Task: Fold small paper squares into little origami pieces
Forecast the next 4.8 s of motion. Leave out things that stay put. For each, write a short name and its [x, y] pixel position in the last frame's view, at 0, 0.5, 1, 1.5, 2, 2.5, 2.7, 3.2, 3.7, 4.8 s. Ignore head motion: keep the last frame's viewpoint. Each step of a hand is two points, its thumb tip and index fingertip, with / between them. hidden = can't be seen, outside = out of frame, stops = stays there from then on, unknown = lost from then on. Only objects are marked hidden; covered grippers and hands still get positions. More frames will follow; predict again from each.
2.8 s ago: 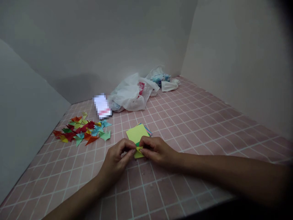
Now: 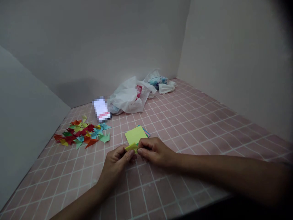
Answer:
small folded yellow origami paper: [133, 148] [132, 147] [134, 148] [136, 153] [136, 155] [135, 157] [135, 155] stops
left hand: [135, 150]/[134, 158] [134, 151]/[134, 155] [131, 152]/[130, 144] [134, 152]/[133, 149] [132, 152]/[132, 152] [133, 150]/[132, 152] [135, 151]/[132, 152] [135, 153]/[134, 151] [135, 153]/[134, 150] [132, 147]/[132, 155]
right hand: [138, 151]/[143, 155] [138, 150]/[141, 150] [141, 149]/[141, 151] [139, 151]/[140, 150] [140, 153]/[139, 154] [140, 154]/[139, 158] [139, 154]/[138, 153] [137, 151]/[139, 148] [137, 154]/[138, 150] [140, 150]/[141, 148]

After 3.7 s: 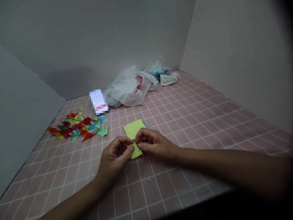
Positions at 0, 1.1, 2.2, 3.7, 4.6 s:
left hand: [134, 147]/[132, 144] [131, 141]/[131, 149] [134, 144]/[133, 151] [133, 144]/[130, 154] [134, 146]/[131, 153]
right hand: [137, 148]/[137, 144] [139, 144]/[140, 143] [135, 145]/[140, 150] [136, 149]/[141, 152] [137, 142]/[139, 144]

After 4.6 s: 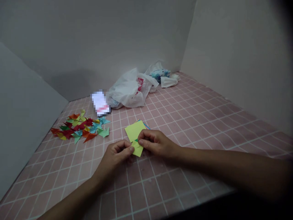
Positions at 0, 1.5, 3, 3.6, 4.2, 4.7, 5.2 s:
right hand: [138, 143]/[141, 145] [140, 144]/[143, 144] [141, 146]/[142, 138] [140, 145]/[142, 142] [140, 144]/[141, 142] [141, 145]/[142, 144] [139, 145]/[140, 137]

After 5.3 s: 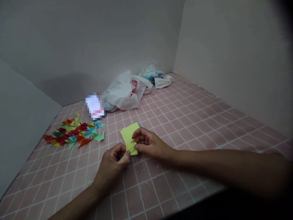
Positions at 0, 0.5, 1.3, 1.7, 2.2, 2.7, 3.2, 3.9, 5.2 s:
left hand: [130, 151]/[126, 158] [131, 151]/[126, 159] [130, 150]/[127, 159] [131, 150]/[128, 160] [131, 152]/[126, 159] [127, 147]/[126, 154] [131, 148]/[129, 155] [130, 148]/[129, 156] [130, 148]/[131, 153]
right hand: [134, 149]/[134, 140] [132, 148]/[133, 141] [135, 148]/[136, 148] [135, 148]/[137, 147] [131, 144]/[133, 146] [131, 149]/[137, 150] stops

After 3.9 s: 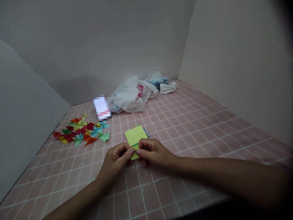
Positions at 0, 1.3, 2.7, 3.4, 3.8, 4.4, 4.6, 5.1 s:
right hand: [135, 151]/[140, 154] [137, 148]/[141, 152] [137, 150]/[141, 154] [134, 159]/[141, 158] [137, 153]/[140, 151] [139, 150]/[141, 151] [139, 151]/[142, 152] [138, 153]/[141, 148]

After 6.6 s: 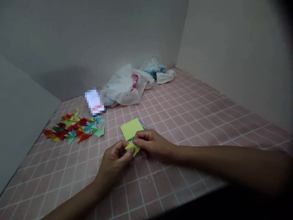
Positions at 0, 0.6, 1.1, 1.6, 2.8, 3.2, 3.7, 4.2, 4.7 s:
small folded yellow origami paper: [132, 147] [131, 145] [131, 144] [131, 147] [131, 145] [131, 145] [131, 144] [132, 138] [131, 146]
left hand: [136, 148]/[132, 154] [129, 144]/[129, 152] [130, 146]/[127, 153] [129, 143]/[130, 150] [131, 144]/[128, 151] [132, 144]/[128, 152] [135, 148]/[130, 157] [130, 146]/[126, 135] [129, 145]/[128, 145]
right hand: [132, 141]/[139, 148] [132, 141]/[138, 149] [133, 143]/[138, 146] [133, 145]/[140, 146] [134, 144]/[140, 146] [131, 146]/[138, 146] [130, 147]/[138, 148] [134, 136]/[139, 141] [130, 147]/[136, 147]

